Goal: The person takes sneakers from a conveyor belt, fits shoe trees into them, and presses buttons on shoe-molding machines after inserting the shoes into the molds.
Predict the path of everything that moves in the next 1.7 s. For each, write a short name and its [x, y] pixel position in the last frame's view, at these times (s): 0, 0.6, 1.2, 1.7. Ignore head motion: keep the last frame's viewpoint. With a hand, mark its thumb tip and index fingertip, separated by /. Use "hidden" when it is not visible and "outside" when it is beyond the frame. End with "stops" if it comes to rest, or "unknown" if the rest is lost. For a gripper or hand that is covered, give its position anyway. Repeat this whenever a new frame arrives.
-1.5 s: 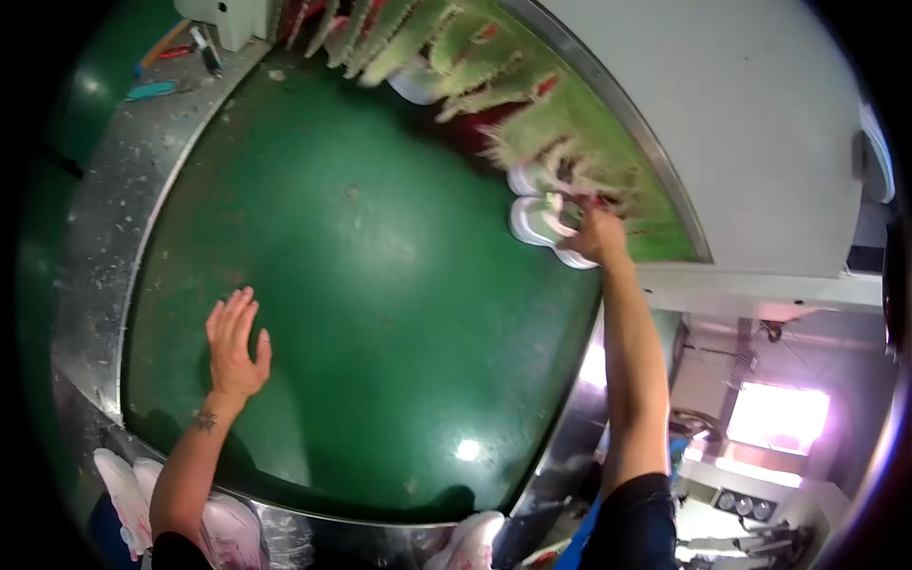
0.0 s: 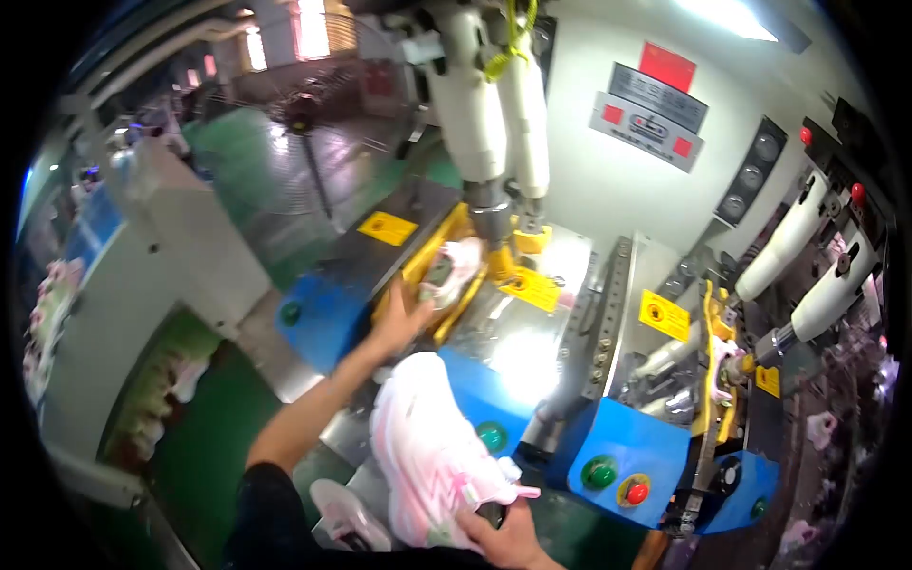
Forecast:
white and pink sneaker: [435, 453] [421, 330] [448, 268] [447, 280]
white and pink sneaker: [450, 274] [344, 293] [276, 421] [305, 470]
left hand: [426, 304]/[404, 273] [299, 307]/[310, 296] [241, 436]/[249, 426] [273, 506]/[281, 483]
right hand: [459, 514]/[477, 471] [434, 323]/[441, 331] [437, 251]/[462, 248] [490, 481]/[489, 436]

